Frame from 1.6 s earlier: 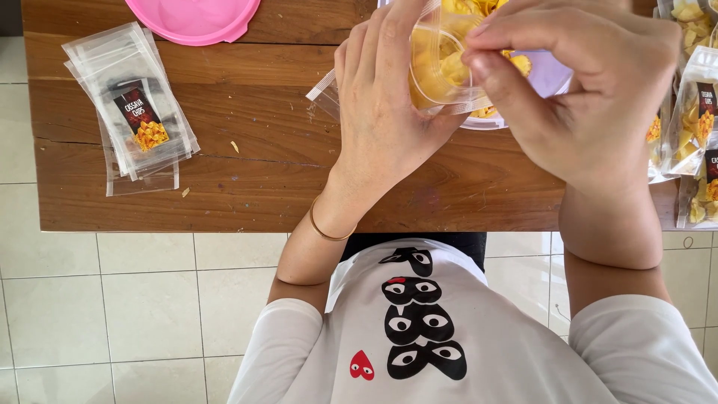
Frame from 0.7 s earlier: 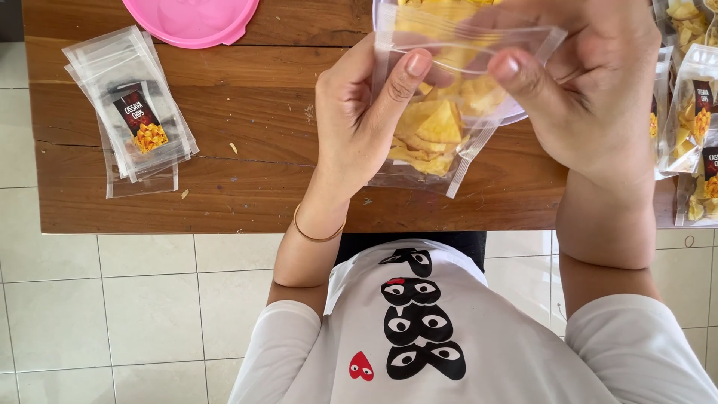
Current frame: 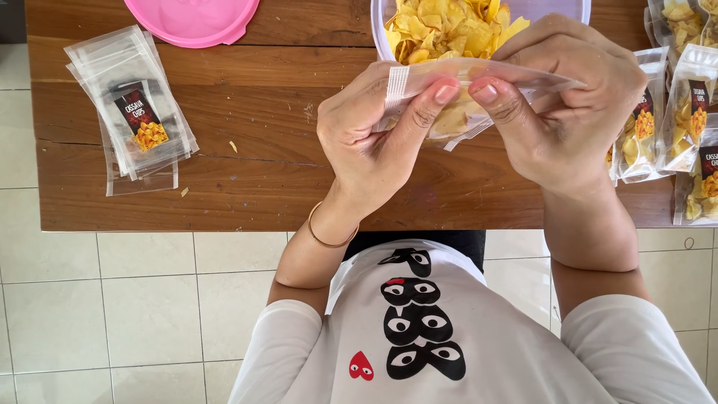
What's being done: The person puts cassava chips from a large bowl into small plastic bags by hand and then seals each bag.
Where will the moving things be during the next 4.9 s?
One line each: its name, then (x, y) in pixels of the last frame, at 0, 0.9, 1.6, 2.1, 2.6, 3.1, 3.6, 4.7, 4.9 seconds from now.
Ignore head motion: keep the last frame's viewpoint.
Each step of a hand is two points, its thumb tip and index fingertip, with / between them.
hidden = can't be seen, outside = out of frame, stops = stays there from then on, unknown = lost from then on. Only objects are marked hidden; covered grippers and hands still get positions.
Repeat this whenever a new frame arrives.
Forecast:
clear zip bag with cassava chips label: (466, 101) (495, 169) (572, 204) (681, 124) (673, 119) stops
left hand: (446, 90)/(447, 79) (477, 169)/(493, 158) (599, 184)/(602, 178) (677, 182)/(690, 111) (639, 206)/(662, 153) (664, 269)/(685, 257) (223, 75)/(175, 73) (211, 160)/(106, 145) (189, 168)/(79, 140)
right hand: (473, 76)/(477, 71) (524, 143)/(498, 136) (664, 205)/(591, 178) outside/(710, 143) outside (703, 137)/(683, 123) (396, 187)/(389, 182) (204, 138)/(166, 132) (190, 140)/(155, 129)

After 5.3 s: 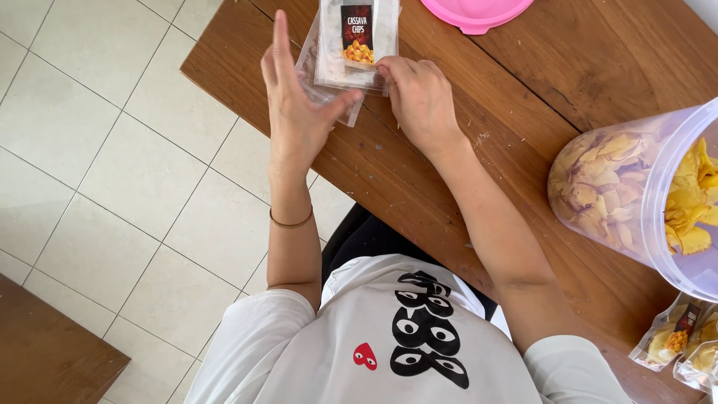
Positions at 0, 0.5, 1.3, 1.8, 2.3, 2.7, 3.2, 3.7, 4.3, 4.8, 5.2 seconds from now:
clear zip bag with cassava chips label: (357, 27) (371, 108) (596, 256) (620, 290) (631, 283) (632, 267) (582, 234) (558, 275) (554, 285) (665, 220) outside
left hand: (367, 93)/(277, 17) (308, 89)/(347, 43) (606, 315)/(552, 298) (617, 367)/(580, 335) (629, 359)/(590, 319) (627, 318)/(617, 302) (589, 285)/(567, 289) (604, 310)/(656, 330) (592, 344)/(636, 386) (690, 256)/outside outside
right hand: (389, 69)/(383, 73) (431, 160)/(422, 150) (643, 315)/(638, 299) (583, 355)/(591, 313) (597, 350)/(596, 304) (632, 321)/(602, 292) (596, 273)/(606, 275) (607, 315)/(618, 314) (578, 324)/(584, 312) (706, 214)/(705, 195) (652, 223)/(655, 209)

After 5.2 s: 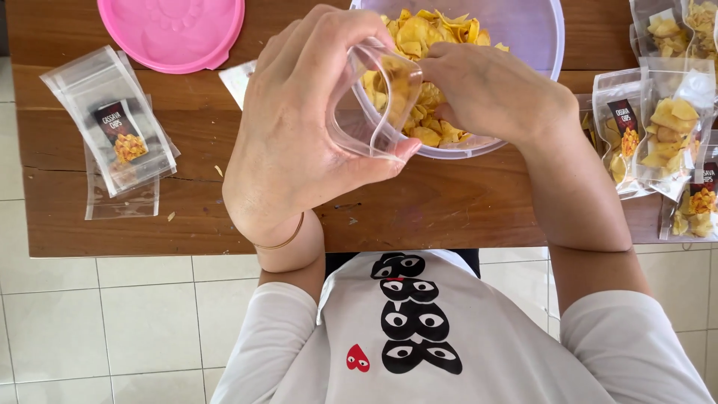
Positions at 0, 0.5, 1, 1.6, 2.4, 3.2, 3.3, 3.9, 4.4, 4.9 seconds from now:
clear zip bag with cassava chips label: (353, 95) (331, 88) (354, 59) (341, 34) (308, 83) (337, 69) (343, 67) (346, 73) (331, 70) (327, 66)
yellow cassava chip: hidden (499, 65) (513, 81) (454, 41) hidden hidden hidden hidden hidden hidden
large round cassava chip: hidden hidden hidden hidden (470, 117) (518, 32) (489, 37) (440, 62) hidden hidden
left hand: (421, 140)/(386, 44) (418, 133)/(402, 36) (449, 25)/(430, 11) (455, 3)/outside (386, 112)/(391, 21) (426, 88)/(419, 8) (448, 91)/outside (429, 106)/(455, 13) (419, 101)/outside (418, 108)/outside
right hand: (449, 105)/(443, 93) (517, 55)/(532, 66) (524, 91)/(571, 94) (475, 49)/(508, 55) (453, 137)/(459, 94) (552, 48)/(551, 67) (528, 50)/(528, 72) (475, 68)/(452, 75) (465, 82)/(455, 43) (474, 88)/(463, 50)

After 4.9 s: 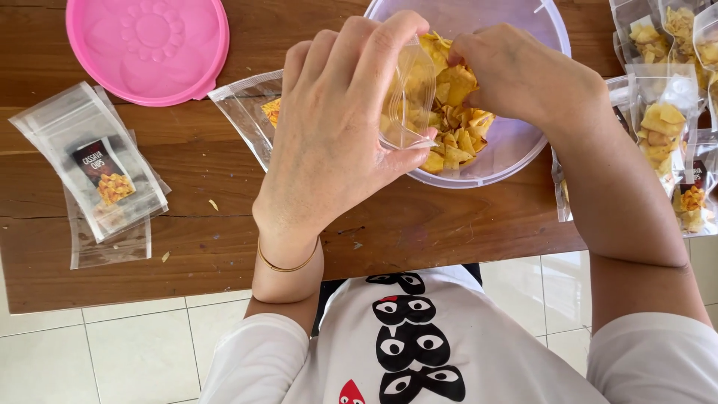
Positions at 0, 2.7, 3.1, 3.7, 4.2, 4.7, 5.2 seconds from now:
clear zip bag with cassava chips label: (331, 107) (338, 108) (323, 112) (298, 120) (303, 132) (312, 151) (496, 174)
left hand: (425, 140)/(418, 37) (408, 119)/(385, 95) unknown

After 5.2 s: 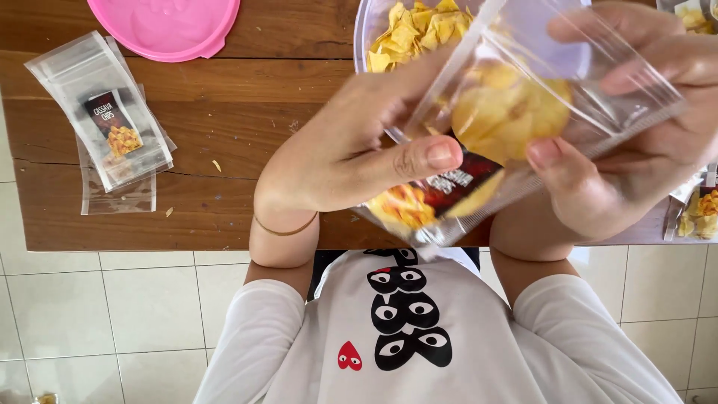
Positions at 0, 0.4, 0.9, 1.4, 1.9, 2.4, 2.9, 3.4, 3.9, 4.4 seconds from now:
clear zip bag with cassava chips label: (505, 126) (503, 130) (555, 111) (530, 142) (518, 139) (524, 152) (503, 123) (536, 122) (579, 27) (692, 129)
left hand: (451, 150)/(493, 90) (493, 148)/(521, 104) (531, 135)/(544, 76) (512, 135)/(539, 118) (488, 120)/(508, 99) (490, 132)/(517, 120) (463, 95)/(489, 61) (469, 97)/(502, 80) (448, 251)/(389, 193) (589, 232)/(632, 191)
right hand: (544, 130)/(614, 81) (683, 164)/(575, 98) (623, 138)/(632, 49) (567, 138)/(544, 139) (557, 124)/(573, 114) (539, 125)/(544, 114) (636, 87)/(563, 96) (658, 147)/(574, 74) (691, 110)/(640, 116) outside/(702, 151)

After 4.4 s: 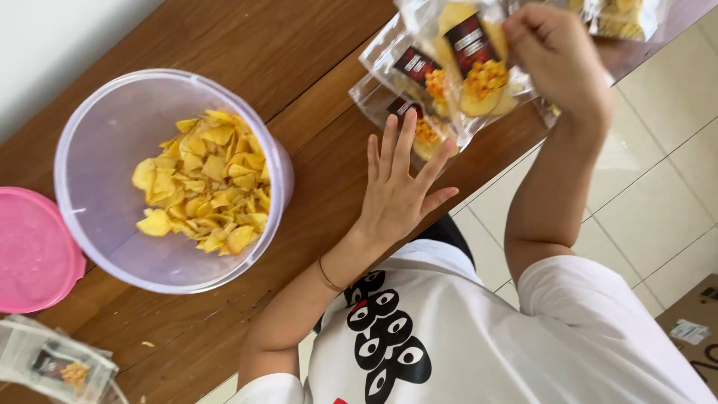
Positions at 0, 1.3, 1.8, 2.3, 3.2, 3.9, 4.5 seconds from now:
clear zip bag with cassava chips label: (469, 47) hidden (447, 38) stops
clear zip bag with cassava chips label: (50, 362) (50, 362) (50, 362) (72, 377) outside (4, 360) (20, 359)
left hand: (460, 190)/(452, 143) (53, 287)/(1, 340) unknown
right hand: (508, 28)/(505, 47) (254, 321)/(258, 333) (241, 278)/(221, 287) (237, 278)/(224, 279) (255, 351)/(237, 305) (218, 364)/(175, 329) (212, 357)/(181, 312)

